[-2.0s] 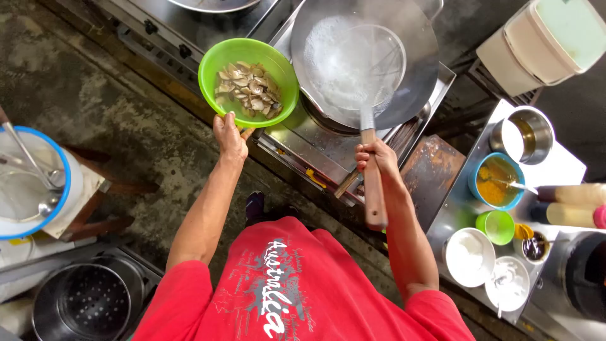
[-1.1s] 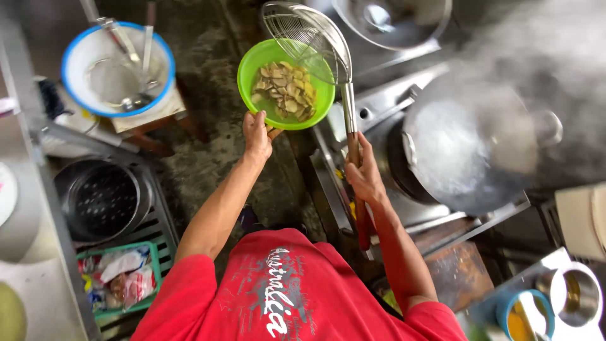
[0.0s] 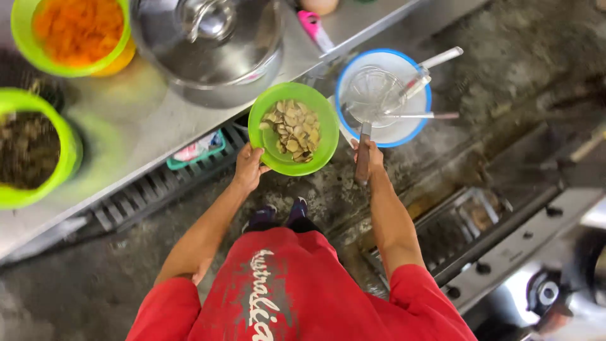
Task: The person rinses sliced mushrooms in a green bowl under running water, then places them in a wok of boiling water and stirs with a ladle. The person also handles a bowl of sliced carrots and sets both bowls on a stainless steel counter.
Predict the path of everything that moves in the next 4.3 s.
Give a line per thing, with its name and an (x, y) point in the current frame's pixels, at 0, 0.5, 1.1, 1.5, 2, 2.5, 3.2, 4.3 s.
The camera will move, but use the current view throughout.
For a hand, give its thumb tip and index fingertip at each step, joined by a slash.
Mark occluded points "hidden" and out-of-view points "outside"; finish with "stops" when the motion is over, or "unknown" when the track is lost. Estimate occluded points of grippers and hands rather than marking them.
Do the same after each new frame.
green bowl of sliced mushrooms: (294, 129) (271, 140) (163, 158) (105, 136) (116, 118) (96, 123) (96, 123) hidden
larger green bowl for black fungus: (25, 149) (25, 149) (25, 149) (22, 140) (19, 158) outside (215, 249) outside
left hand: (262, 148)/(266, 142) (244, 162)/(247, 158) (146, 181)/(152, 172) (58, 173)/(71, 180) (44, 196)/(42, 193) (8, 215)/(12, 213) (174, 250)/(181, 236) outside
right hand: (366, 136)/(357, 143) (346, 146)/(346, 148) (222, 159)/(225, 159) (166, 147)/(166, 143) (172, 134)/(179, 133) (142, 161)/(145, 168) (237, 281)/(252, 266) outside

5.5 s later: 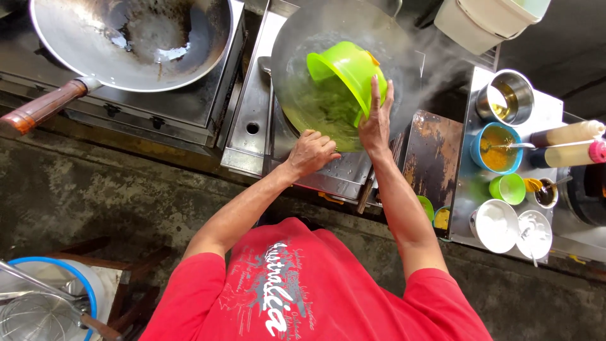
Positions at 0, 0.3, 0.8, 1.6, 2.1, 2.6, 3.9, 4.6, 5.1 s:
larger green bowl for black fungus: (348, 83) (345, 79) (345, 79) (352, 77) (367, 60) (379, 66) (364, 53) (329, 44) (329, 70)
a few carrot slices: hidden hidden hidden hidden hidden (388, 88) (336, 72) (313, 66) (324, 102)
left hand: (338, 157)/(328, 151) (337, 157)/(329, 149) (322, 152)/(320, 141) (317, 126)/(316, 116) (318, 122)/(318, 111) (325, 117)/(327, 108) (315, 92)/(307, 89) (289, 82)/(284, 80) (284, 102)/(279, 96)
right hand: (371, 110)/(375, 77) (361, 98)/(386, 75) (359, 112)/(365, 97) (371, 99)/(398, 71) (380, 98)/(405, 67) (391, 111)/(426, 79) (346, 102)/(345, 88) (365, 104)/(361, 98) (372, 79)/(364, 70)

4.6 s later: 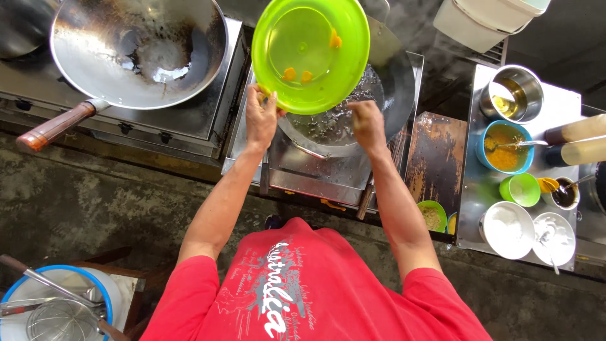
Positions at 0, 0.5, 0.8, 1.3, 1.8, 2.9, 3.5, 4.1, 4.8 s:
larger green bowl for black fungus: (311, 52) (315, 77) (299, 64) (303, 63) (306, 66) (241, 114) outside outside outside
a few carrot slices: (297, 75) (311, 108) (313, 100) (342, 101) (336, 112) (315, 136) (225, 277) outside outside
left hand: (275, 92)/(270, 90) (272, 111)/(268, 105) (269, 106)/(266, 104) (278, 103)/(275, 103) (280, 106)/(279, 105) (237, 162)/(233, 161) outside outside outside
right hand: (354, 109)/(350, 103) (359, 84)/(352, 75) (343, 99)/(337, 96) (341, 99)/(339, 91) (340, 104)/(338, 100) (315, 134)/(309, 124) (226, 282)/(213, 278) outside outside

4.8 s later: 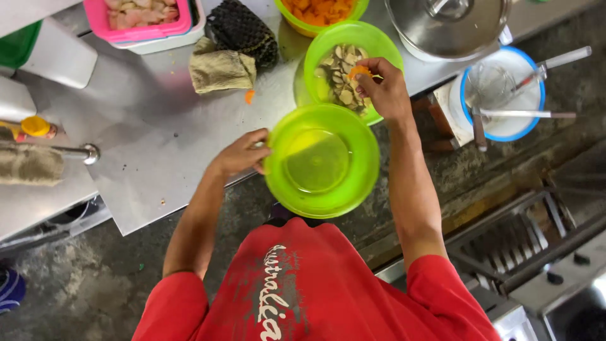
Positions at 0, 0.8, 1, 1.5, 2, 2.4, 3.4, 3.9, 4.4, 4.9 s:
green bowl of sliced mushrooms: (350, 72) (355, 73) (358, 75) (409, 117) (456, 159) (519, 202) outside outside outside outside
larger green bowl for black fungus: (321, 161) (264, 95) (263, 88) (300, 88) (317, 87) (317, 87) hidden hidden hidden hidden
left hand: (272, 150)/(274, 146) (234, 134)/(233, 128) (236, 127)/(235, 122) (270, 125)/(268, 121) (306, 141)/(303, 139) (442, 183)/(437, 168) outside outside outside outside
right hand: (358, 74)/(359, 66) (382, 107)/(393, 106) (378, 109)/(375, 102) (415, 159)/(415, 152) (457, 204)/(460, 195) (519, 242)/(520, 238) outside outside outside outside

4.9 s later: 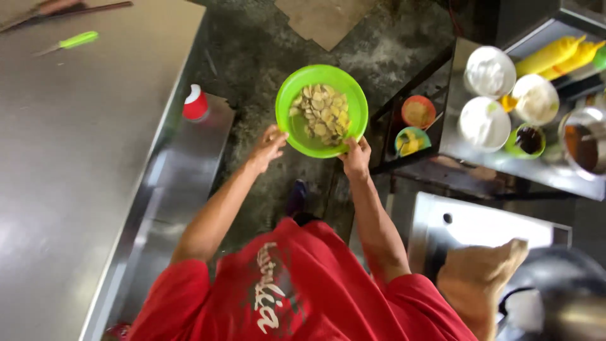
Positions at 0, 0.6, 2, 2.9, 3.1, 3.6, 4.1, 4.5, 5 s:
green bowl of sliced mushrooms: (322, 111) outside outside outside outside outside outside outside (579, 2)
left hand: (286, 133)/(283, 128) outside outside outside outside outside outside outside outside
right hand: (347, 138)/(346, 131) outside outside outside outside outside outside outside outside

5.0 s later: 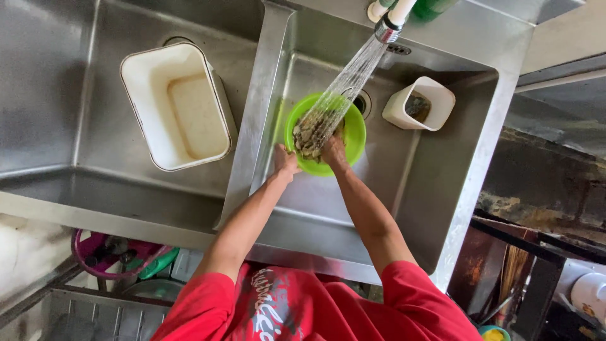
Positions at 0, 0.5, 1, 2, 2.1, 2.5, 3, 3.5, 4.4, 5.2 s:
single small carrot piece: hidden (313, 145) (313, 145) (313, 145) (313, 145) (313, 145) (313, 145) hidden hidden outside
left hand: (296, 154)/(289, 146) (296, 151)/(290, 144) (292, 148)/(277, 132) (303, 156)/(282, 131) (303, 155)/(284, 130) (309, 159)/(289, 134) (309, 167)/(290, 138) (306, 168)/(290, 141) (315, 158)/(309, 135) (429, 292)/(445, 280)
right hand: (311, 148)/(317, 125) (319, 150)/(313, 137) (345, 155)/(348, 143) (349, 152)/(362, 145) (340, 160)/(353, 153) (343, 156)/(339, 152) (346, 158)/(347, 155) (317, 154)/(314, 145) (341, 144)/(342, 141) (427, 302)/(430, 303)

